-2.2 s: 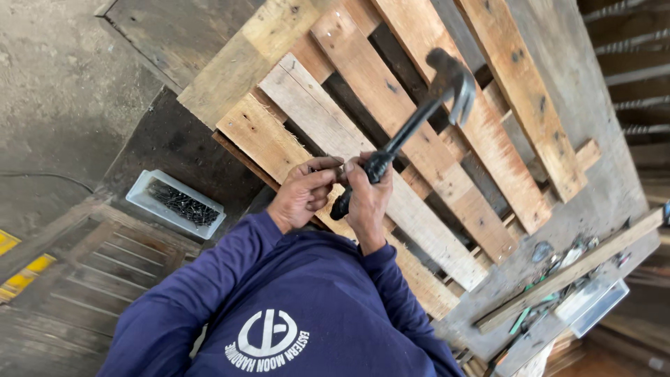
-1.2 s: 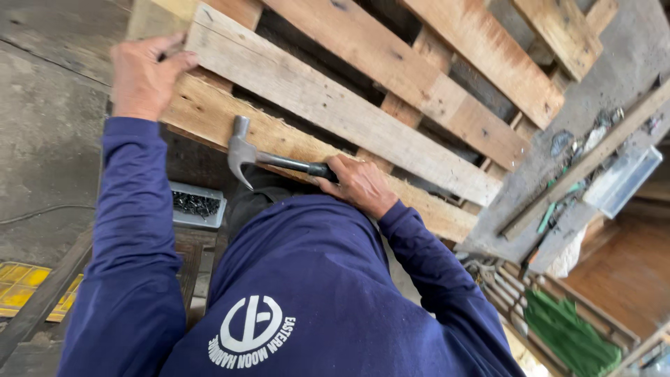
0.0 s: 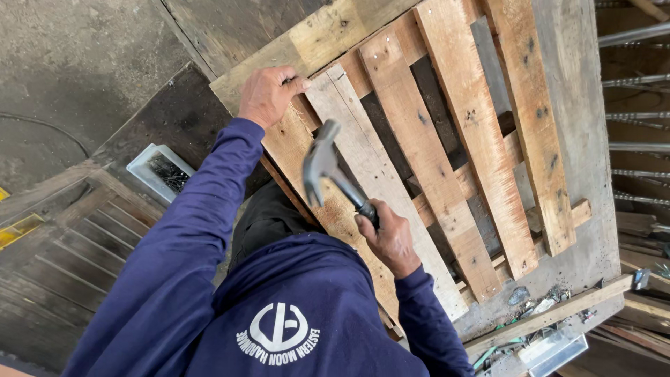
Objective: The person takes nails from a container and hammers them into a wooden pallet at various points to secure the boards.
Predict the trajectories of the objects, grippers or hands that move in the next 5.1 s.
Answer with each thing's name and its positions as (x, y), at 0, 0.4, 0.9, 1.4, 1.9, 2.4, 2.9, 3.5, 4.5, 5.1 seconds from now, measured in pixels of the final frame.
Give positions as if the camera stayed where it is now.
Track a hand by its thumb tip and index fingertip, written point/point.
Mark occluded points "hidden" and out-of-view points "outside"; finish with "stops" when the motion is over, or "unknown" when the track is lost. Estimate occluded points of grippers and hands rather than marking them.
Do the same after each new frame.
claw hammer with black grip: (343, 184) (337, 179) (549, 276) (539, 275) (516, 243) (365, 151) (367, 158) (380, 147) (568, 294) (376, 144)
handful of dark nails: (288, 81) (290, 85) (284, 84) (277, 83) (271, 83) (245, 93) (287, 112) hidden (262, 49) (226, 87)
left hand: (307, 83)/(298, 87) (307, 86)/(297, 89) (309, 89)/(299, 88) (310, 97)/(301, 103) (286, 82)/(286, 83) (241, 64)/(249, 68) (284, 82)/(289, 93) (321, 88)/(316, 83) (269, 40)/(267, 44) (217, 59)/(218, 64)
right hand: (357, 215)/(368, 203) (354, 215)/(362, 207) (455, 248)/(423, 214) (462, 242)/(441, 205) (424, 209)/(403, 183) (358, 178)/(356, 182) (357, 188)/(359, 194) (372, 182)/(369, 184) (457, 254)/(429, 204) (358, 162)/(361, 163)

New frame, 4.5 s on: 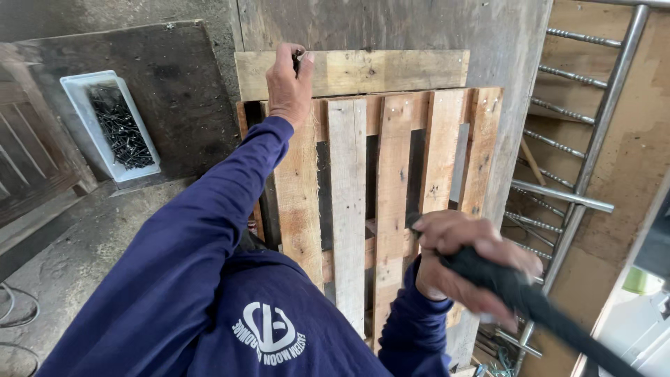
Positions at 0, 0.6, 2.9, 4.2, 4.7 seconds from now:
claw hammer with black grip: (560, 325) (388, 180) (337, 160) (413, 233) (351, 183)
handful of dark nails: (297, 60) (267, 82) hidden hidden hidden
left hand: (308, 55)/(303, 57) (271, 54)/(269, 58) (257, 79)/(258, 85) (273, 111)/(273, 113) (272, 113)/(280, 124)
right hand: (473, 286)/(456, 242) (370, 190)/(367, 192) (338, 192)/(337, 193) (355, 218)/(350, 209) (344, 199)/(361, 188)

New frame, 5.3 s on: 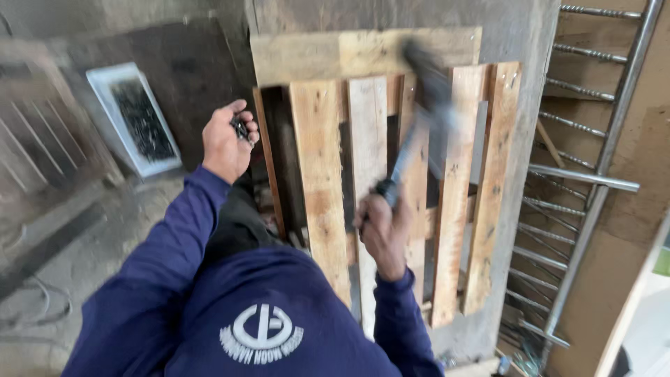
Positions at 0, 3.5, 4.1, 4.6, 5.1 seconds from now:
claw hammer with black grip: (403, 157) (510, 266) (492, 251) (485, 257) (489, 263)
handful of dark nails: (240, 128) hidden (525, 210) (529, 207) (522, 212)
right hand: (373, 195)/(370, 196) (502, 271)/(488, 272) (482, 263)/(470, 263) (473, 267)/(461, 266) (479, 273)/(466, 269)

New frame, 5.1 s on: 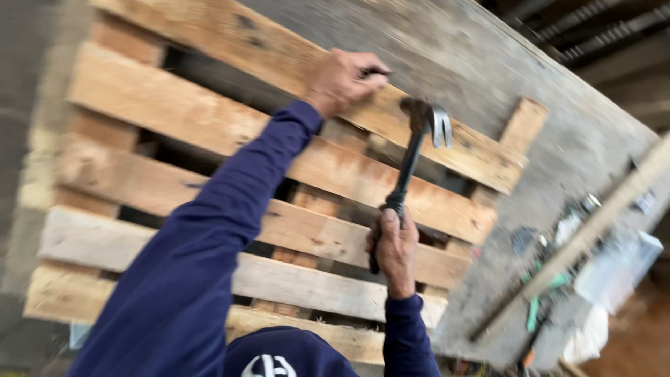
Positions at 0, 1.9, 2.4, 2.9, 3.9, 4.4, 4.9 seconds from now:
claw hammer with black grip: (404, 176) (637, 274) (548, 223) (412, 176) (378, 184) (378, 182) (376, 177)
handful of dark nails: (372, 72) (318, 25) (325, 57) (333, 87) hidden hidden (277, 81)
left hand: (386, 78)/(387, 71) (326, 29)/(328, 16) (330, 33)/(329, 39) (347, 86)/(343, 85) (303, 83)/(303, 77) (296, 77)/(287, 57) (279, 82)/(276, 67)
right hand: (391, 212)/(384, 213) (564, 278)/(518, 265) (472, 248)/(467, 219) (385, 225)/(381, 218) (389, 212)/(380, 212) (384, 210)/(384, 211) (379, 208)/(382, 217)

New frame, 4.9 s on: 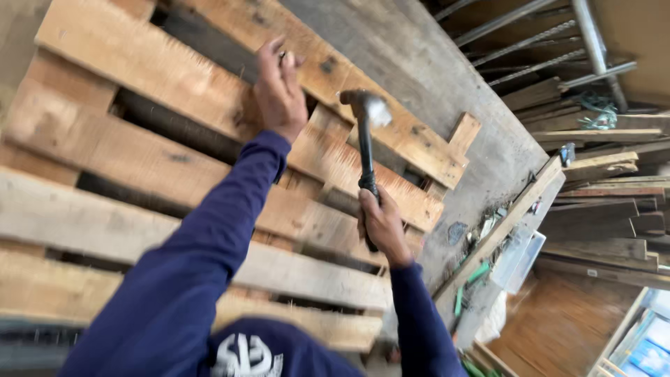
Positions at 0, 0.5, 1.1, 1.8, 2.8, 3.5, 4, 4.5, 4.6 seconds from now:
claw hammer with black grip: (366, 162) (380, 166) (388, 191) (365, 204) (469, 241) (459, 258) (346, 213) (353, 207) (501, 285)
handful of dark nails: (282, 57) (283, 63) (315, 132) (337, 123) hidden hidden (308, 132) (308, 143) (292, 133)
left hand: (285, 58)/(282, 42) (297, 52)/(295, 55) (322, 102)/(322, 110) (346, 126)/(343, 121) (318, 85)/(317, 68) (310, 79)/(316, 77) (318, 137)/(317, 132) (320, 145)/(321, 137) (299, 132)/(303, 129)
right hand: (367, 191)/(368, 200) (375, 192)/(365, 202) (365, 226)/(357, 227) (356, 235)/(347, 240) (476, 252)/(464, 235) (403, 249)/(393, 232) (342, 241)/(336, 245) (352, 239)/(346, 242) (451, 307)/(428, 268)

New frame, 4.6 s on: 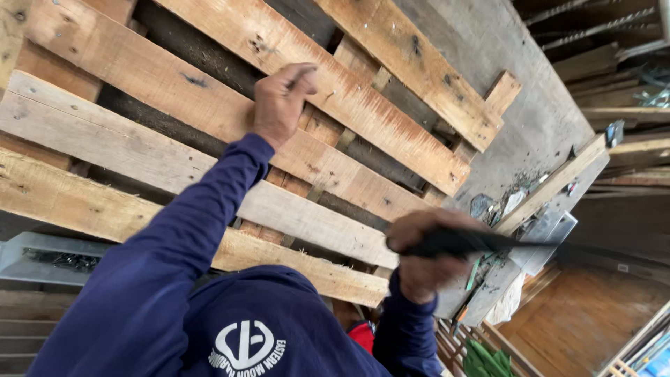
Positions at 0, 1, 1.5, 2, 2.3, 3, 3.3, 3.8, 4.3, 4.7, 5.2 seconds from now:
claw hammer with black grip: (513, 243) (571, 320) (360, 220) (353, 226) (378, 228) (384, 218) (391, 272) (356, 241) (350, 202) (359, 211) (367, 230)
handful of dark nails: (300, 76) (276, 122) (292, 154) (312, 143) (314, 144) hidden hidden hidden (261, 120) (281, 181) (303, 191)
left hand: (309, 74)/(313, 73) (267, 92)/(278, 87) (304, 120)/(310, 128) (323, 144)/(322, 138) (324, 144)/(323, 136) (263, 78)/(267, 80) (256, 85)/(263, 88) (268, 85)/(274, 87) (246, 101)/(257, 103) (265, 157)/(279, 153) (300, 167)/(309, 168)
right hand: (454, 263)/(433, 222) (430, 236)/(418, 209) (343, 247)/(340, 243) (344, 254)/(343, 253) (358, 269)/(354, 256) (373, 255)/(360, 258) (365, 262)/(351, 251) (344, 240)/(334, 242) (342, 229)/(343, 230) (344, 245)/(345, 240) (360, 258)/(357, 256)

